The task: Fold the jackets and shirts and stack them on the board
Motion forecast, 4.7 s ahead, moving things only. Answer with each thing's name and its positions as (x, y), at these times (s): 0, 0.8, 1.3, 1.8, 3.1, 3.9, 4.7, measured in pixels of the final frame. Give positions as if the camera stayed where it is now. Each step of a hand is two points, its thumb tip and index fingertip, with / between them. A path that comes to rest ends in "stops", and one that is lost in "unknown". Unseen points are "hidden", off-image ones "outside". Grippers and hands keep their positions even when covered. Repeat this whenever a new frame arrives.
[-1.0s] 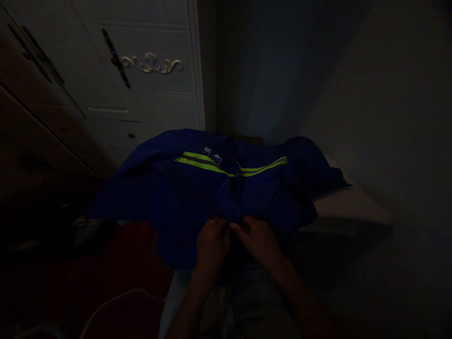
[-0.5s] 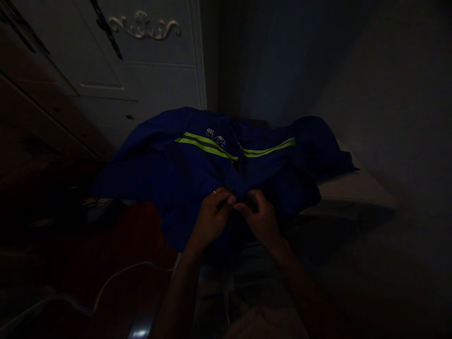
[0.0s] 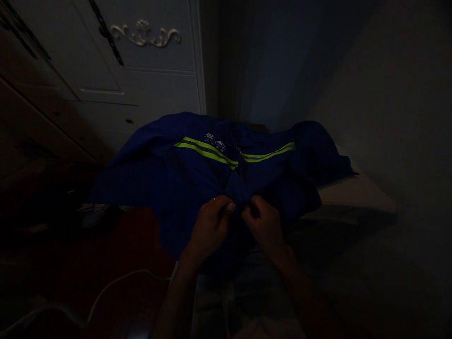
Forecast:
left hand: (233, 203)/(233, 213) (248, 204)/(250, 202) (253, 203)/(254, 205) (253, 203)/(254, 188) (256, 203)/(258, 197) (249, 200)/(252, 205) (246, 199)/(252, 202)
right hand: (248, 207)/(245, 209) (253, 199)/(258, 203) (260, 199)/(252, 196) (263, 200)/(255, 200) (260, 199)/(256, 199) (257, 196)/(250, 193) (255, 193)/(250, 189)

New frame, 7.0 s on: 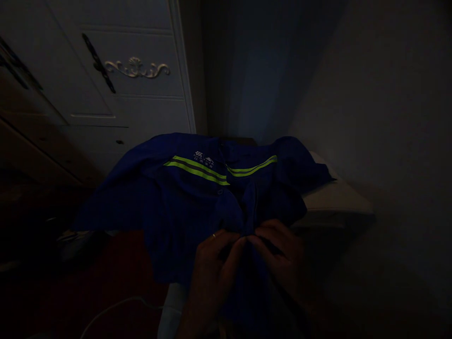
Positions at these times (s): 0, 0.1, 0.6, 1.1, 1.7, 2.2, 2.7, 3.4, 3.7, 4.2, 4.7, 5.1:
left hand: (245, 240)/(249, 245) (246, 242)/(249, 244) (245, 241)/(250, 241) (243, 239)/(249, 236) (236, 232)/(236, 234) (230, 228)/(228, 234) (231, 235)/(227, 238) (188, 225)/(183, 227) (227, 282)/(224, 273) (215, 258)/(224, 243) (250, 249)/(253, 241) (243, 248)/(259, 240)
right hand: (252, 237)/(252, 234) (252, 237)/(252, 234) (256, 231)/(255, 241) (254, 235)/(252, 241) (245, 229)/(239, 228) (241, 224)/(236, 223) (241, 227)/(240, 232) (265, 213)/(264, 215) (259, 210)/(257, 212) (259, 209)/(259, 205) (263, 252)/(262, 245) (274, 238)/(268, 243)

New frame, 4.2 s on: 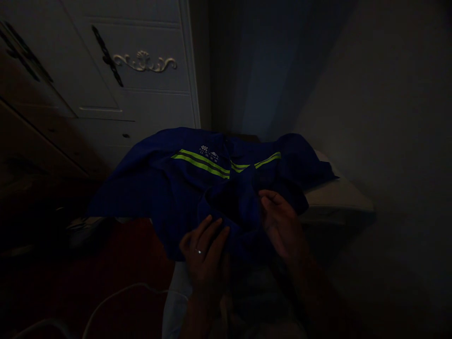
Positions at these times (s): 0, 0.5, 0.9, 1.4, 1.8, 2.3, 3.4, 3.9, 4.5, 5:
blue jacket with neon green stripes: (228, 191) (232, 191) (235, 189) stops
left hand: (221, 243)/(229, 230) (254, 234)/(258, 227) (247, 234)/(263, 227) (256, 233)/(262, 225) (260, 238)/(261, 230) (255, 234)/(259, 228) (251, 232)/(261, 226) (264, 243)/(262, 217) (261, 235)/(261, 228) (254, 231)/(259, 227)
right hand: (263, 199)/(263, 197) (266, 239)/(265, 232) (276, 227)/(271, 231) (269, 234)/(267, 233) (270, 227)/(264, 233) (269, 225)/(259, 231) (267, 218)/(266, 233) (268, 219)/(266, 232) (267, 220)/(265, 233) (262, 219)/(263, 233)

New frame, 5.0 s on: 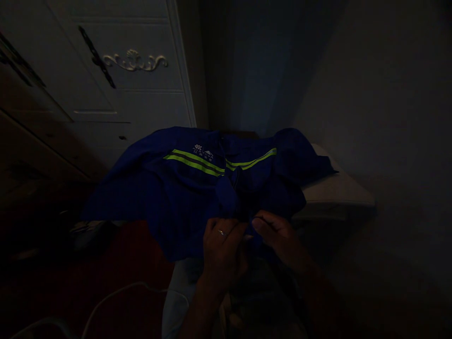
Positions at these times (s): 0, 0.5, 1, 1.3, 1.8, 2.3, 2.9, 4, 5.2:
left hand: (245, 232)/(251, 228) (242, 231)/(250, 228) (240, 230)/(252, 225) (246, 231)/(254, 225) (247, 231)/(257, 223) (251, 231)/(255, 218) (247, 229)/(254, 221) (241, 226)/(246, 227) (255, 231)/(249, 226)
right hand: (253, 219)/(256, 233) (252, 227)/(250, 227) (255, 228)/(259, 243) (255, 229)/(256, 239) (259, 226)/(262, 234) (258, 224)/(261, 229) (256, 226)/(259, 232) (254, 224)/(257, 230) (254, 215)/(255, 222)

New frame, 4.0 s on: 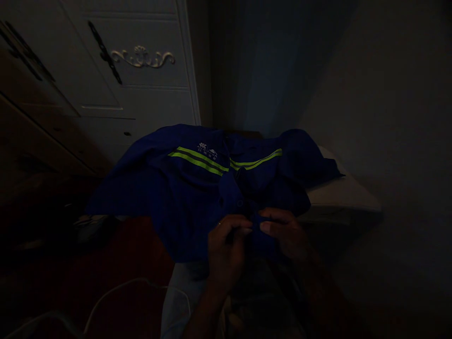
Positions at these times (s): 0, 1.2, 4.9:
left hand: (246, 226)/(251, 227) (259, 232)/(253, 226) unknown

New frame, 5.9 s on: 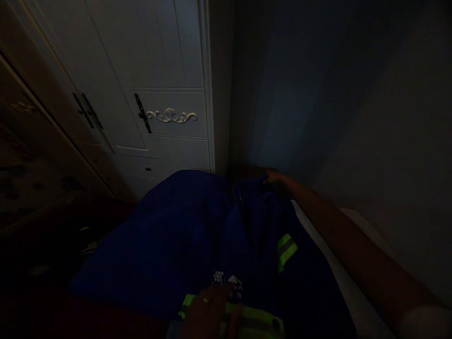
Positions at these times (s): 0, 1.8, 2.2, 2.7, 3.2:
blue jacket with neon green stripes: (251, 264) (289, 335) (279, 327) outside (287, 326)
right hand: (259, 177)/(260, 175) (349, 310)/(328, 300) outside outside outside

